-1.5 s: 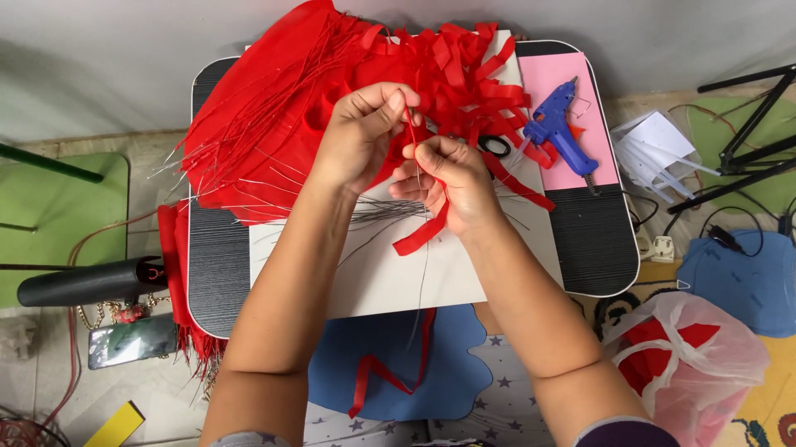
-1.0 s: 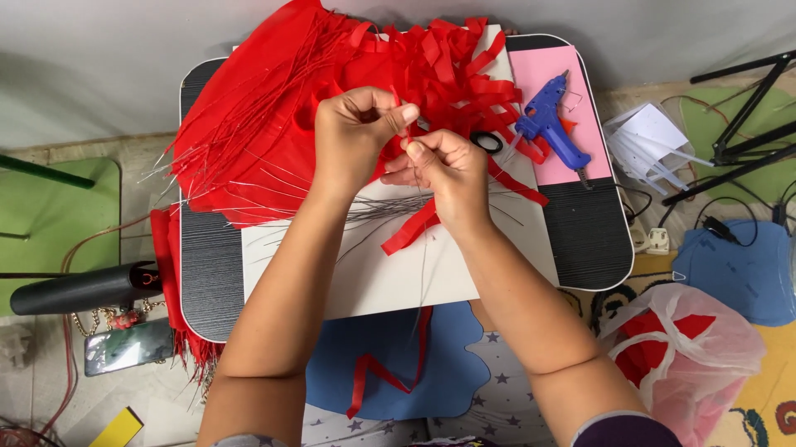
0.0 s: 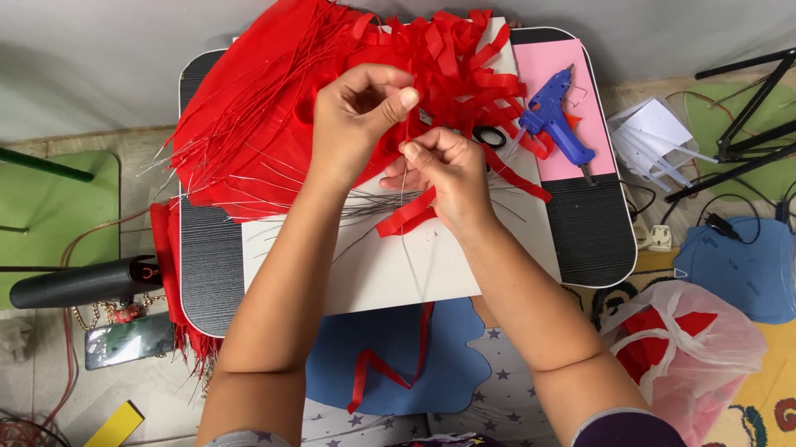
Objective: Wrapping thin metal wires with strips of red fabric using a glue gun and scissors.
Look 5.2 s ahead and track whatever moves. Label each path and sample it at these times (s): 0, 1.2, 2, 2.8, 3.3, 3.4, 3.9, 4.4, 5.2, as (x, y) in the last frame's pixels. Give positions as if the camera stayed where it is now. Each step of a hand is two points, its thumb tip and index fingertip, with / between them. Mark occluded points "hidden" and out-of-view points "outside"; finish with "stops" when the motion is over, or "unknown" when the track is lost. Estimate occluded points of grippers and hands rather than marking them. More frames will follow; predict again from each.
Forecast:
red fabric strip: (417, 209) (416, 222) (420, 224) (426, 225) (428, 216) (424, 214) (427, 211) (419, 213) (427, 230)
left hand: (417, 98)/(411, 88) (405, 95)/(397, 119) (420, 112)/(408, 116) (415, 103)/(410, 101) (385, 94)/(404, 91) (386, 92)/(413, 87) (413, 108)/(406, 119) (386, 81)/(402, 97) (367, 67)/(409, 72)
right hand: (405, 149)/(405, 157) (397, 157)/(398, 161) (396, 158)/(401, 167) (401, 157)/(405, 162) (404, 161)/(402, 169) (399, 162)/(399, 169) (407, 149)/(411, 157) (398, 157)/(405, 166) (414, 168)/(418, 177)

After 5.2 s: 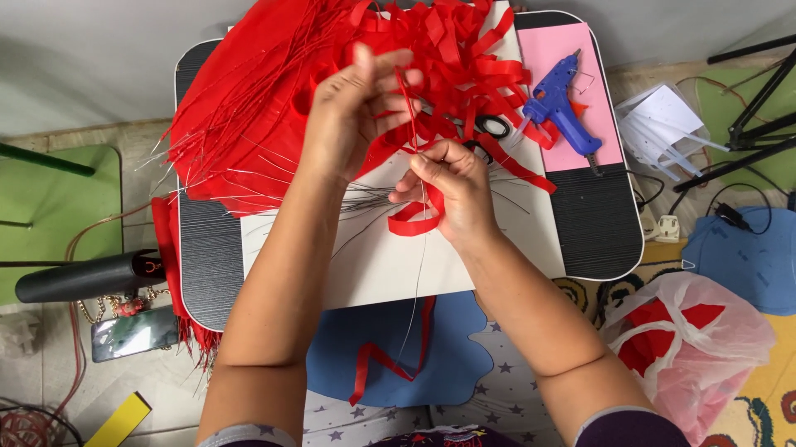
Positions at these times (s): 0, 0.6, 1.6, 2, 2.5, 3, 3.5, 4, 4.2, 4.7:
thin metal wire partly wrapped in red: (419, 161) (417, 159) (421, 153) (412, 154) (414, 152) (414, 151) (418, 149) (404, 152) (410, 149) (414, 146)
red fabric strip: (427, 223) (412, 231) (423, 232) (428, 228) (418, 226) (418, 224) (433, 237) (420, 228) (435, 239) (425, 234)
left hand: (362, 54)/(407, 59) (399, 79)/(403, 84) (428, 115)/(424, 120) (416, 113)/(430, 111) (434, 122)/(417, 126) (421, 113)/(411, 128) (417, 112)/(427, 116) (417, 111)/(427, 121) (413, 112)/(441, 107) (422, 114)/(418, 119)
right hand: (413, 160)/(418, 169) (410, 161)/(418, 169) (423, 147)/(417, 152) (416, 152)/(409, 159) (416, 151)/(415, 158) (412, 154)/(414, 157) (418, 155)/(415, 158) (409, 158)/(406, 158) (413, 160)/(404, 142) (417, 152)/(415, 154)

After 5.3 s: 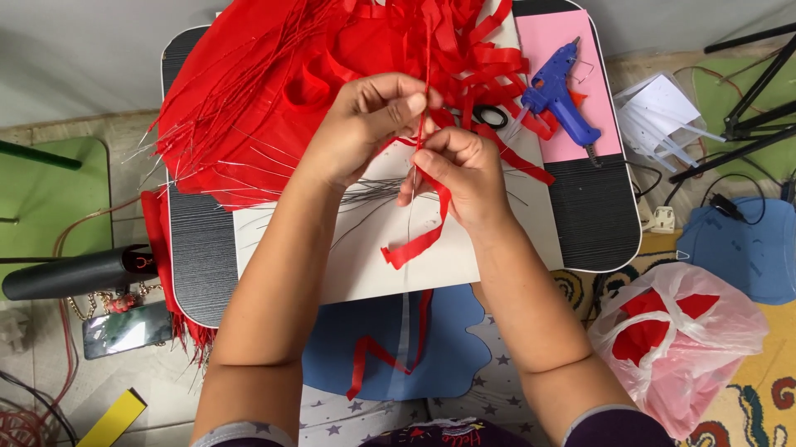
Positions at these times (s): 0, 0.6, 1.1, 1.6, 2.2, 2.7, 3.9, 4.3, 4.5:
thin metal wire partly wrapped in red: (420, 134) (411, 136) (434, 135) (465, 137) (431, 116) (366, 73) (382, 80) (390, 85) (391, 86)
red fabric strip: (435, 231) (413, 222) (460, 226) (465, 150) (458, 99) (459, 147) (403, 153) stops
blue hot glue gun: (556, 92) (556, 92) (556, 92) (556, 92) (556, 92) (556, 92) (475, 86) (463, 94) (459, 97)
left hand: (425, 102)/(432, 103) (420, 103)/(412, 117) (421, 113)/(439, 107) (446, 145)/(462, 140) (432, 117)/(436, 113) (365, 86)/(368, 85) (378, 89)/(381, 92) (385, 94)/(388, 97) (385, 95)/(389, 97)
right hand: (414, 153)/(415, 163) (411, 149)/(411, 155) (439, 154)/(445, 156) (483, 135)/(496, 125) (480, 86)/(481, 74) (649, 163)/(637, 153) (463, 128)/(468, 149) (447, 133)/(458, 135) (439, 130)/(457, 123)

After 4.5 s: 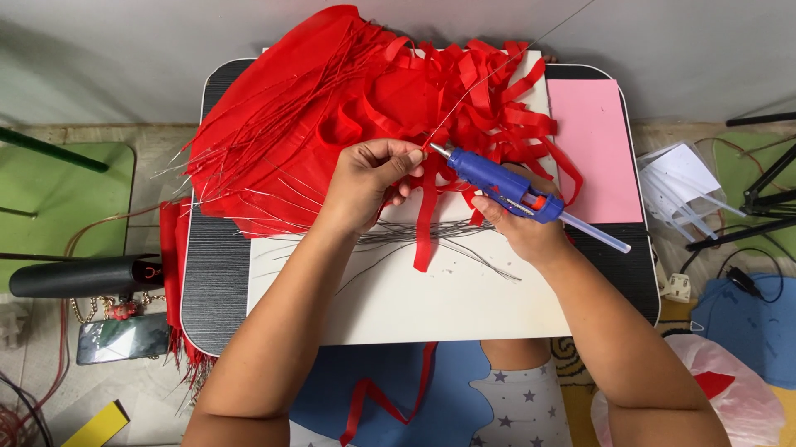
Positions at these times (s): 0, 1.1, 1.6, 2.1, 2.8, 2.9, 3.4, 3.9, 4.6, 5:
blue hot glue gun: (500, 183) (506, 189) (516, 184) (527, 180) (514, 193) (513, 194) (513, 192) (528, 185) (504, 199) (507, 196)
right hand: (468, 192)/(485, 186) (477, 191)/(500, 191) (481, 186)/(503, 187) (488, 178)/(512, 182) (479, 190)/(502, 196) (477, 192)/(501, 199) (480, 189)/(505, 198) (494, 182)/(515, 189) (505, 182)/(510, 184) (514, 168)/(513, 176)

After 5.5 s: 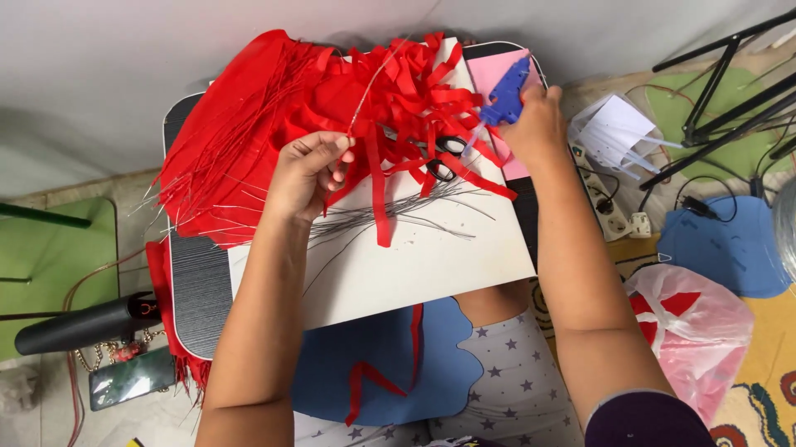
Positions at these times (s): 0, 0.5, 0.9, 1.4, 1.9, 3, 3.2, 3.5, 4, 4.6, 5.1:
thin metal wire partly wrapped in red: (350, 133) (361, 142) (361, 146) (382, 162) (395, 167) (401, 191) (403, 191) (405, 195) (399, 172) (403, 181) (384, 196)
red fabric strip: (378, 189) (372, 193) (392, 158) (404, 172) (417, 171) (472, 234) (470, 238) (457, 247) (439, 244) (434, 263) (421, 282)
blue hot glue gun: (509, 96) (493, 114) stops
left hand: (346, 142)/(349, 145) (357, 152)/(361, 151) (361, 155)/(361, 153) (370, 168)/(376, 170) (388, 171)/(389, 169) (396, 174)/(381, 194) (400, 181)/(386, 196) (404, 191)/(391, 201) (386, 173)/(379, 163) (400, 149)/(404, 159) (340, 118)/(379, 143)
right hand: (498, 127)/(523, 98) (386, 169)/(388, 122) (393, 154)/(392, 147) (395, 137)/(408, 145) (411, 159)/(422, 159) (413, 185)/(416, 186) (412, 193)/(418, 191) (416, 199)/(425, 194) (417, 176)/(425, 182) (424, 198)/(434, 198) (415, 221)/(433, 232)

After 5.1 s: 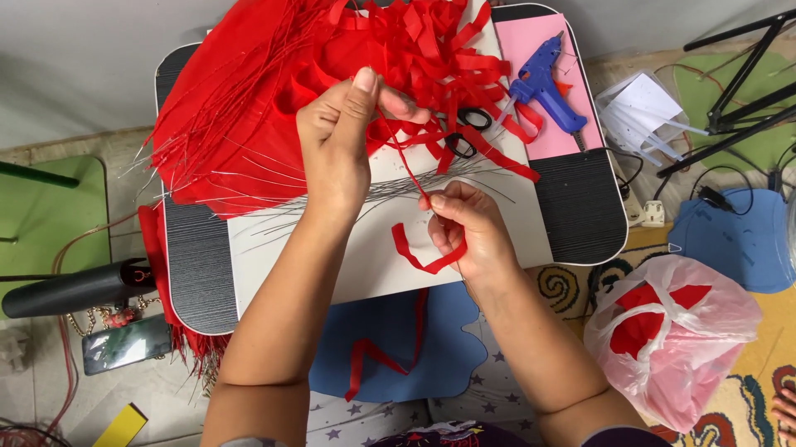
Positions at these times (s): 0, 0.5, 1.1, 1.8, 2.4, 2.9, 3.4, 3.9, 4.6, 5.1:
thin metal wire partly wrapped in red: (408, 170) (443, 159) (440, 168) (427, 160) (415, 154) (405, 147) (446, 158) (438, 150) (450, 152) (429, 167)
red fabric strip: (438, 264) (448, 259) (447, 264) (444, 256) (431, 273) (428, 273) (486, 193) (485, 217) (466, 248) (449, 268)
left hand: (371, 75)/(411, 109) (447, 150)/(430, 142) (460, 170)/(456, 171) (446, 131)/(452, 131) (385, 65)/(416, 86) (365, 58)/(400, 79) (477, 194)/(463, 176) (457, 161)/(443, 163) (444, 175)/(429, 142) (445, 171)/(450, 165)
right hand: (435, 200)/(454, 212) (460, 190)/(469, 202) (453, 204)/(460, 209) (444, 194)/(453, 194) (438, 215)/(457, 228) (431, 220)/(449, 229) (487, 183)/(484, 208) (463, 172)/(467, 178) (462, 183)/(471, 186) (447, 210)/(442, 219)

